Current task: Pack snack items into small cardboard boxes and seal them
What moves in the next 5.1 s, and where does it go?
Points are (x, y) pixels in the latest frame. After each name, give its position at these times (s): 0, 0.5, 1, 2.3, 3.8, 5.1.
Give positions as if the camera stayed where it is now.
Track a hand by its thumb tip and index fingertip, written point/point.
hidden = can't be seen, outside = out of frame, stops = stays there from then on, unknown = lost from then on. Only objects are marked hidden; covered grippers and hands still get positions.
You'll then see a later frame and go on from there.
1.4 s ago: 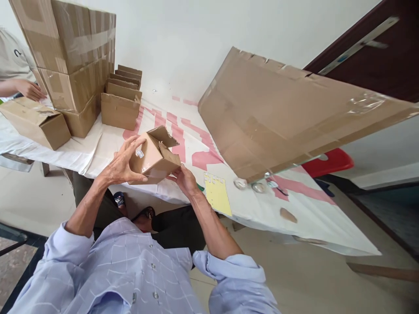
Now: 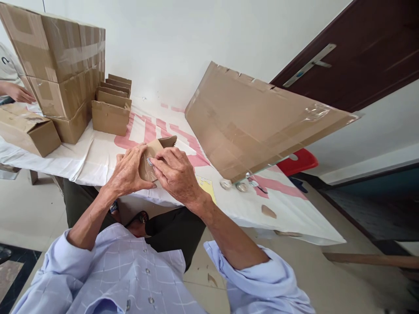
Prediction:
small cardboard box: (156, 157) (154, 159) (153, 162) (125, 158) (124, 160) (138, 167)
green utility knife: (189, 182) (189, 182) (189, 182) (189, 182) (189, 182) (175, 165)
left hand: (151, 185)/(151, 148) (151, 184)/(153, 148) (152, 185)/(153, 147) (109, 178)/(101, 143) (97, 171)/(97, 147) (119, 178)/(117, 149)
right hand: (157, 164)/(145, 163) (151, 161)/(143, 162) (149, 155)/(144, 158) (212, 176)/(209, 177) (206, 178)/(200, 181) (175, 169)/(173, 174)

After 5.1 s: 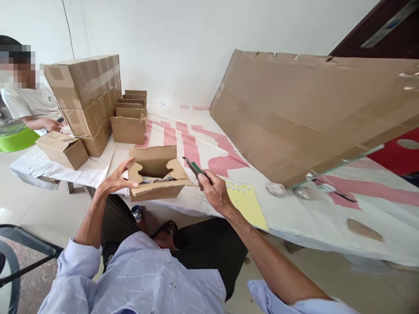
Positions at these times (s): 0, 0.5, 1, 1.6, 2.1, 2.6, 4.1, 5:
small cardboard box: (157, 174) (158, 178) (156, 181) (159, 178) (161, 179) (168, 175) (168, 175) (162, 168)
green utility knife: (196, 170) (197, 171) (202, 178) (204, 181) stops
colorful snack packet: (156, 179) (157, 183) (155, 185) (153, 181) (158, 168) (162, 154) (158, 119) (113, 133)
left hand: (138, 186)/(136, 158) (139, 198)/(136, 158) (139, 201)/(135, 160) (142, 195)/(139, 159) (141, 186)/(138, 154) unknown
right hand: (198, 174)/(197, 180) (196, 173)/(191, 173) (199, 175)/(201, 178) (162, 183)/(161, 182) (165, 157)/(166, 164) (172, 137)/(176, 143) (183, 115)/(181, 123) (176, 162)/(181, 163)

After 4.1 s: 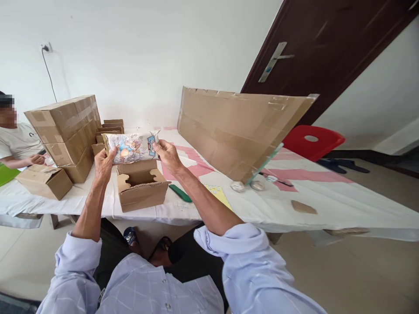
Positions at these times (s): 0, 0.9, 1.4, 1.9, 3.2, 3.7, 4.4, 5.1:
small cardboard box: (141, 187) (144, 186) (142, 187) (129, 177) hidden (113, 161) stops
colorful snack packet: (131, 147) (97, 161) (99, 165) (101, 169) hidden hidden hidden hidden
left hand: (117, 146)/(115, 153) (93, 165)/(87, 165) unknown
right hand: (149, 143)/(151, 148) (155, 179)/(161, 180) (158, 181)/(169, 183) (147, 174)/(150, 177) (158, 204)/(155, 205) (159, 205)/(156, 207) (157, 205)/(155, 208) (186, 195)/(187, 195)

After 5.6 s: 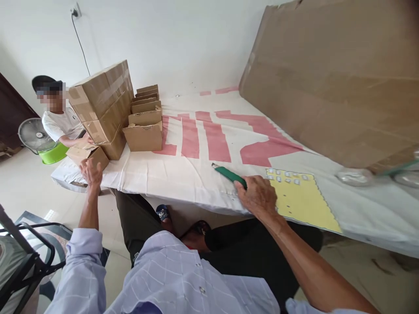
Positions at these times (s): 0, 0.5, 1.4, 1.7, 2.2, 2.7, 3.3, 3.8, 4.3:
small cardboard box: (87, 156) (92, 157) (138, 167) (137, 167) (160, 177) (166, 178) (171, 181) (172, 184) (174, 179)
left hand: (99, 163)/(96, 159) (91, 152)/(90, 152) (135, 152)/(134, 156) (119, 155)/(117, 153) (140, 171)/(135, 163) (147, 177)/(142, 163) (153, 184)/(146, 168) (154, 186)/(149, 175) (158, 179)/(155, 164)
right hand: (236, 182)/(238, 181) (236, 181)/(238, 180) (237, 180)/(238, 180) (237, 180)/(237, 180) (237, 180)/(238, 180) (237, 181)/(238, 179) (242, 173)/(238, 173) (237, 178)/(234, 178) (230, 182)/(232, 178)

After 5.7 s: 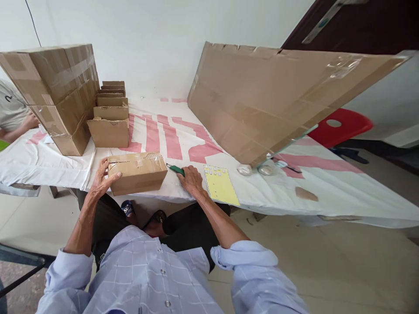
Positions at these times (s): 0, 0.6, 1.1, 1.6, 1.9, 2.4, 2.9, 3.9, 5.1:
small cardboard box: (137, 173) (137, 174) (136, 174) (135, 176) (138, 175) (153, 173) (159, 172) (151, 163) (164, 166)
green utility knife: (177, 170) (174, 158) (154, 164) (150, 171) (155, 168) (176, 156) (182, 156) hidden (189, 172)
small white sticker: hidden hidden hidden hidden hidden hidden (135, 173) (144, 162) (156, 165)
left hand: (121, 173)/(118, 161) (122, 178)/(118, 165) (123, 184)/(118, 168) (123, 187)/(117, 172) (126, 186)/(120, 170) (135, 194)/(138, 167) (148, 197)/(149, 165) (163, 189)/(152, 143) (169, 185)/(169, 142)
right hand: (179, 174)/(180, 172) (174, 160)/(174, 164) (154, 165)/(154, 170) (151, 173)/(147, 172) (156, 170)/(152, 170) (174, 160)/(175, 161) (181, 159)/(183, 162) (159, 162)/(151, 160) (162, 156)/(156, 158)

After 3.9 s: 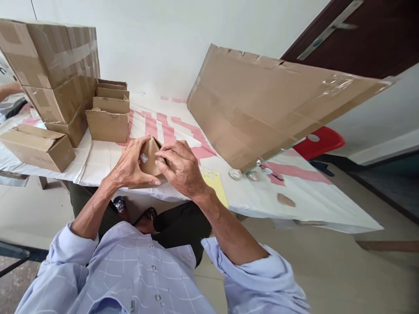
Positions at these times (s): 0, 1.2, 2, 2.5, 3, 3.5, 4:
small cardboard box: (151, 160) (164, 163) (156, 159) (143, 161) (133, 162) (134, 163) (132, 168)
small white sticker: (143, 158) (155, 161) (213, 128) (227, 171) hidden hidden hidden
left hand: (162, 186)/(153, 139) (167, 183)/(171, 139) (151, 176)/(146, 135) unknown
right hand: (159, 159)/(151, 157) (162, 153)/(155, 155) (213, 128)/(210, 134) (226, 172)/(225, 173) (221, 169)/(217, 170) (226, 169)/(223, 168) (178, 164)/(174, 163)

